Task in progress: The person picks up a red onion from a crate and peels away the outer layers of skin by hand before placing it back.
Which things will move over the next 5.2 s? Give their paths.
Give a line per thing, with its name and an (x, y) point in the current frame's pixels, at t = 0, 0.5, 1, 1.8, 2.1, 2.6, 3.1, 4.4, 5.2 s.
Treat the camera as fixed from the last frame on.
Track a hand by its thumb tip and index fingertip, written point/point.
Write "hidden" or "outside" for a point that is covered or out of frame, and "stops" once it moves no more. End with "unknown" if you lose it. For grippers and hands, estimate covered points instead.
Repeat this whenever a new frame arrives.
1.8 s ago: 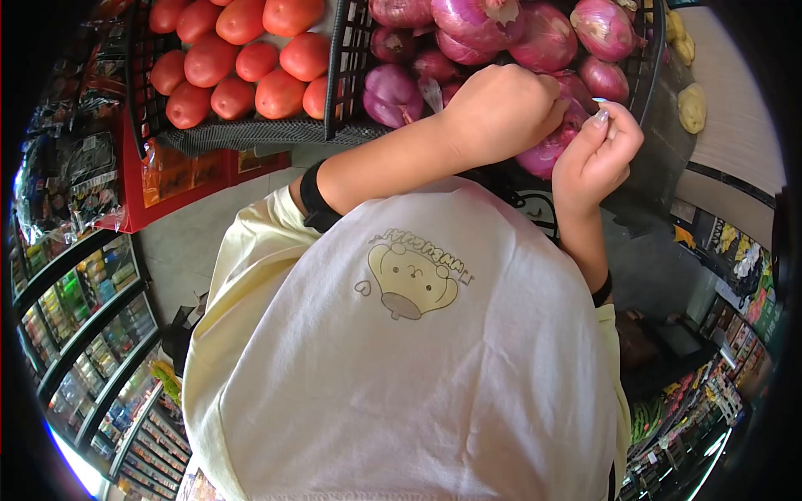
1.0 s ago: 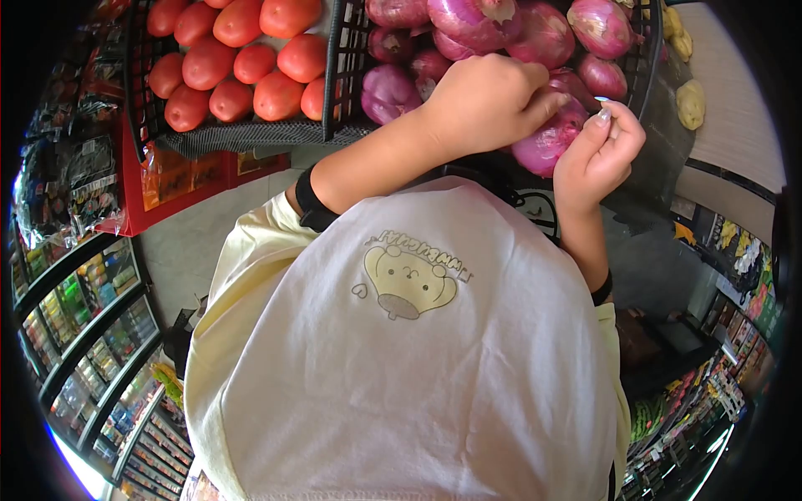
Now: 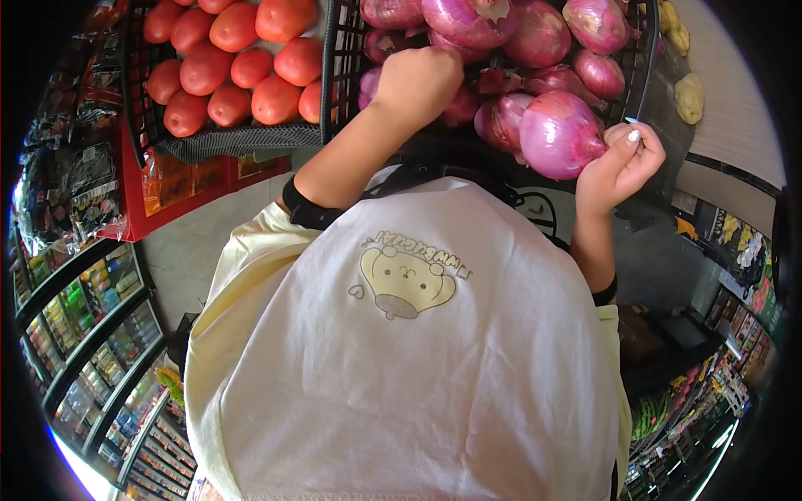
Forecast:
large red onion: (560, 135) (559, 135) (559, 135) (548, 137) (546, 140) (542, 141) (541, 141) (540, 141) (548, 140)
left hand: (460, 67)/(442, 70) (509, 110)/(514, 95) (500, 88)/(495, 74) (507, 85)/(499, 79) (538, 110)/(513, 102) (543, 108)/(526, 109) (539, 107)/(522, 105) (543, 105)/(529, 100) (465, 79)/(446, 79)
right hand: (629, 133)/(633, 122) (626, 133)/(631, 123) (626, 133)/(629, 122) (588, 144)/(596, 129) (576, 145)/(585, 132) (564, 149)/(575, 140) (564, 150)/(573, 141) (557, 158)/(568, 149) (596, 162)/(602, 147)

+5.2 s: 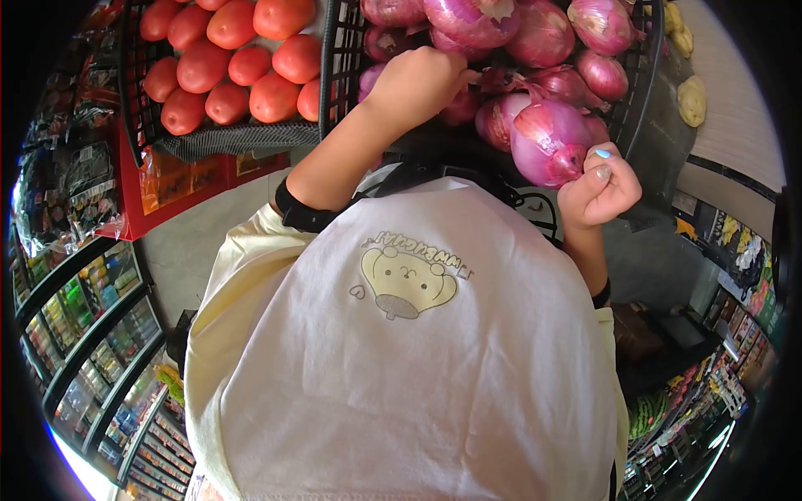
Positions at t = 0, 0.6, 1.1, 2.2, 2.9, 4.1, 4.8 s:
large red onion: (550, 143) (552, 143) (553, 142) (562, 141) (578, 133) (550, 114) (542, 116)
left hand: (467, 79)/(447, 77) (516, 81)/(502, 80) (542, 91)/(527, 93) (504, 99)/(504, 93) (523, 116)/(530, 95) (540, 100)/(518, 94) (537, 98)/(519, 99)
right hand: (599, 167)/(605, 151) (604, 161)/(617, 150) (616, 159)/(619, 146) (630, 151)/(637, 140) (653, 118)/(660, 110) (623, 101)/(640, 98) (603, 112)/(625, 106)

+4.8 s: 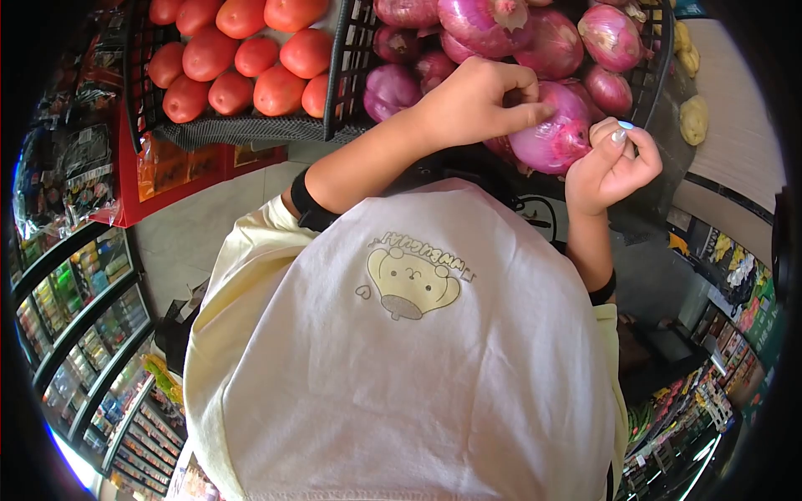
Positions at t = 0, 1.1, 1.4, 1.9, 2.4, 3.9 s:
left hand: (546, 111)/(528, 110) (540, 119)/(519, 119) (534, 115)/(513, 121) (540, 113)/(530, 102) (546, 115)/(535, 103) (549, 117)/(526, 104)
right hand: (610, 128)/(631, 125) (589, 144)/(612, 138) (586, 146)/(608, 137) (593, 144)/(613, 139) (596, 144)/(615, 140) (608, 155)/(625, 150)

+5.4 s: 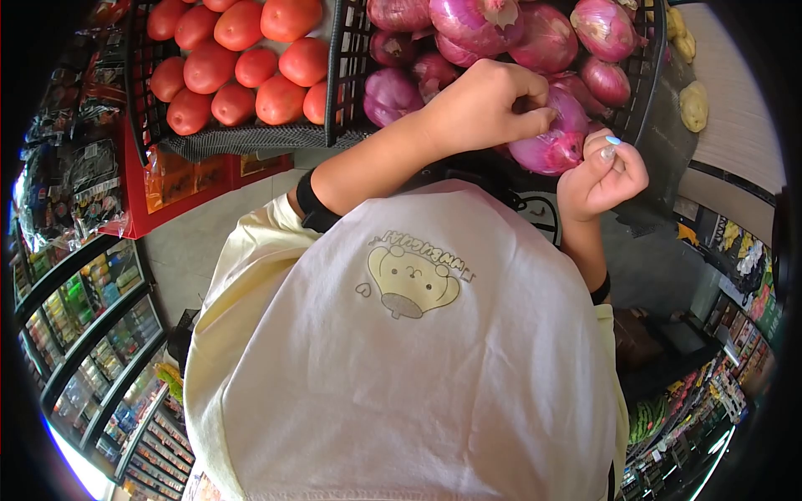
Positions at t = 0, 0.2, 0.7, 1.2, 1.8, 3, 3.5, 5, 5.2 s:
left hand: (546, 117)/(529, 112) (543, 114)/(527, 112) (555, 115)/(533, 101) (517, 88)/(509, 80) (465, 72)/(447, 72) (531, 93)/(516, 98) (538, 103)/(526, 95) (542, 106)/(524, 103) (544, 108)/(521, 107)

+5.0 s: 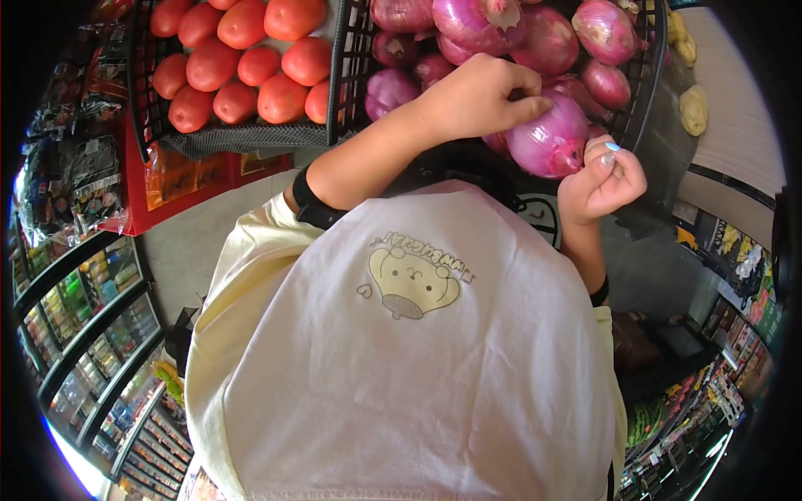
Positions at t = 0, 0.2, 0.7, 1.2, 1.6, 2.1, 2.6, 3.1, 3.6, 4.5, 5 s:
left hand: (543, 108)/(525, 104) (544, 110)/(522, 109) (530, 99)/(517, 104) (546, 103)/(527, 97) (544, 98)/(527, 91) (545, 92)/(523, 90) (543, 101)/(525, 97) (478, 77)/(466, 76) (499, 88)/(477, 87) (548, 113)/(531, 118) (553, 117)/(534, 107)
right hand: (602, 150)/(620, 145) (602, 150)/(620, 145) (599, 149)/(616, 144) (602, 150)/(619, 144) (602, 150)/(619, 144) (603, 150)/(618, 144) (602, 150)/(619, 144) (611, 153)/(624, 150) (627, 162)/(640, 156) (618, 162)/(632, 158) (621, 164)/(633, 160)

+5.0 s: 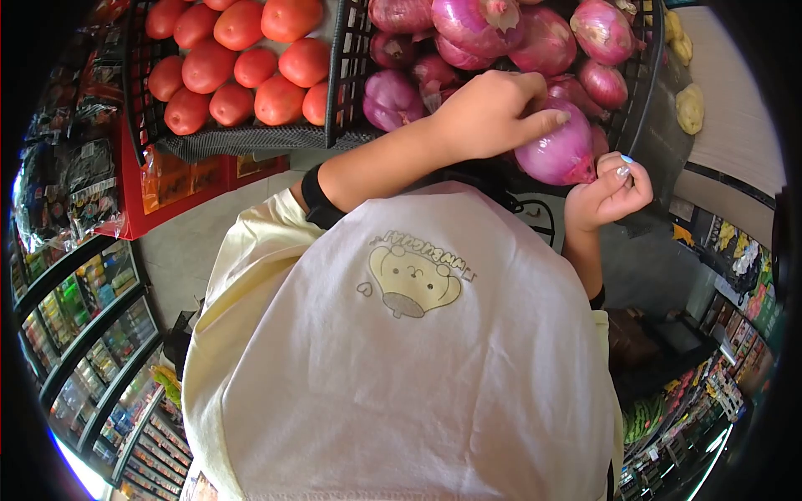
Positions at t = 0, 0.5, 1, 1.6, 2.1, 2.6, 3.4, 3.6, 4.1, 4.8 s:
left hand: (552, 118)/(533, 108) (523, 101)/(516, 93) (480, 86)/(463, 79) (504, 112)/(494, 105) (467, 82)/(464, 76) (539, 173)/(582, 113) (538, 135)/(546, 91) (540, 130)/(547, 90) (554, 136)/(528, 121) (551, 127)/(527, 119)

